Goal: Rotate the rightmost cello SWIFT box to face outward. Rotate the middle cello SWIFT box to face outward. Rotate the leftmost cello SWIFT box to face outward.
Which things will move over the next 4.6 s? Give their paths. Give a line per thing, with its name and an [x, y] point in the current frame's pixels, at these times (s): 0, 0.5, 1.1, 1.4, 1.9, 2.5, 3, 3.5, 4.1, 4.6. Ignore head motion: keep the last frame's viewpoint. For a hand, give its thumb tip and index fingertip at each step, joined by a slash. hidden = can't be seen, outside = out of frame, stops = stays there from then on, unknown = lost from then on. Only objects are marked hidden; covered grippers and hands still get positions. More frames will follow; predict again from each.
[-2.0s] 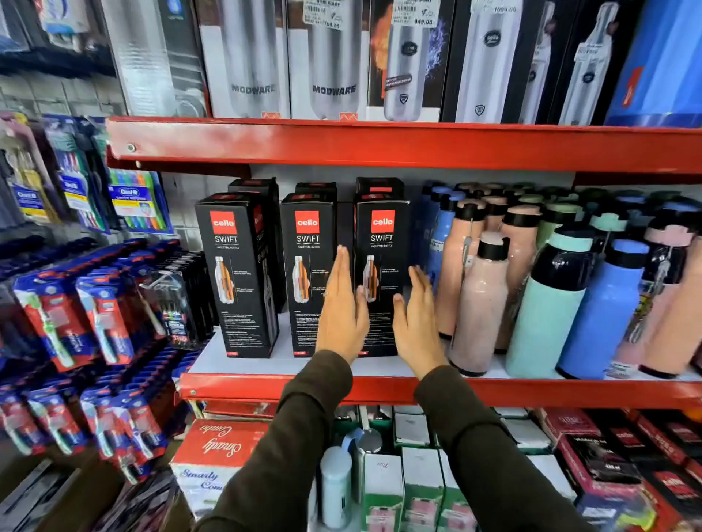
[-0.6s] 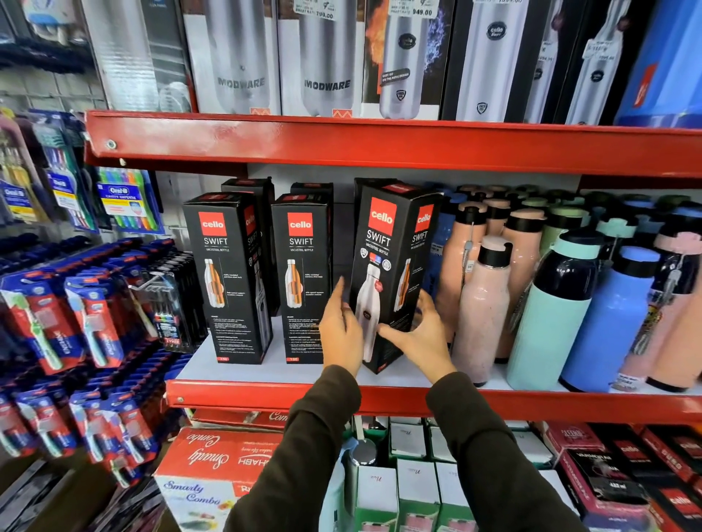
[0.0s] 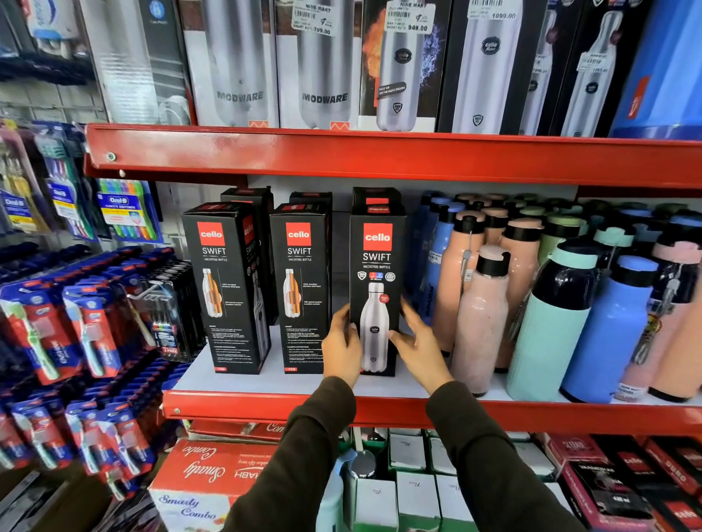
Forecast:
left hand: [351, 327]/[352, 306] [355, 328]/[352, 306] [305, 320]/[293, 295] [279, 326]/[275, 308] [261, 321]/[279, 313] [272, 326]/[271, 310] [278, 327]/[276, 309] [279, 331]/[272, 309] [204, 318]/[189, 297] [180, 313]/[202, 306]
right hand: [391, 335]/[400, 297] [391, 333]/[400, 310] [350, 329]/[355, 316] [324, 329]/[331, 314] [291, 344]/[312, 307] [293, 345]/[325, 300] [319, 341]/[329, 305] [321, 342]/[326, 322] [247, 333]/[257, 306] [212, 349]/[243, 314]

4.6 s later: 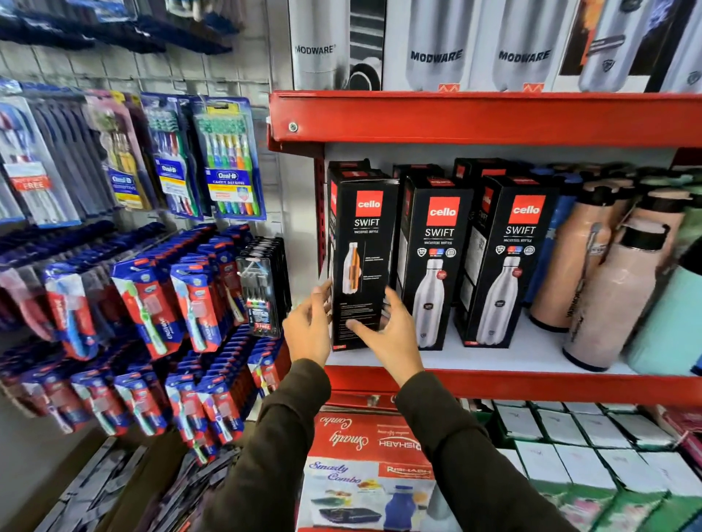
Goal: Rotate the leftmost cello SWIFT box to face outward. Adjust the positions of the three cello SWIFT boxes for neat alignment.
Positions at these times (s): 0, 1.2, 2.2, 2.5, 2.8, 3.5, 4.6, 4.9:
black cello SWIFT box: [431, 265] [431, 265] [431, 265] [431, 265] [431, 265] [429, 265] [442, 278] [442, 278]
black cello SWIFT box: [361, 262] [351, 264] [350, 276] stops
left hand: [319, 290]/[334, 283] [330, 294]/[329, 280] [326, 314]/[326, 304] [324, 315]/[320, 301] [347, 321]/[337, 296] [407, 297]/[405, 292] [435, 325]/[410, 301] [517, 313]/[507, 278]
right hand: [349, 325]/[371, 291] [368, 310]/[375, 275] [370, 320]/[373, 297] [371, 323]/[374, 300] [430, 316]/[433, 292] [450, 298]/[449, 288] [500, 321]/[503, 302] [529, 309]/[542, 289]

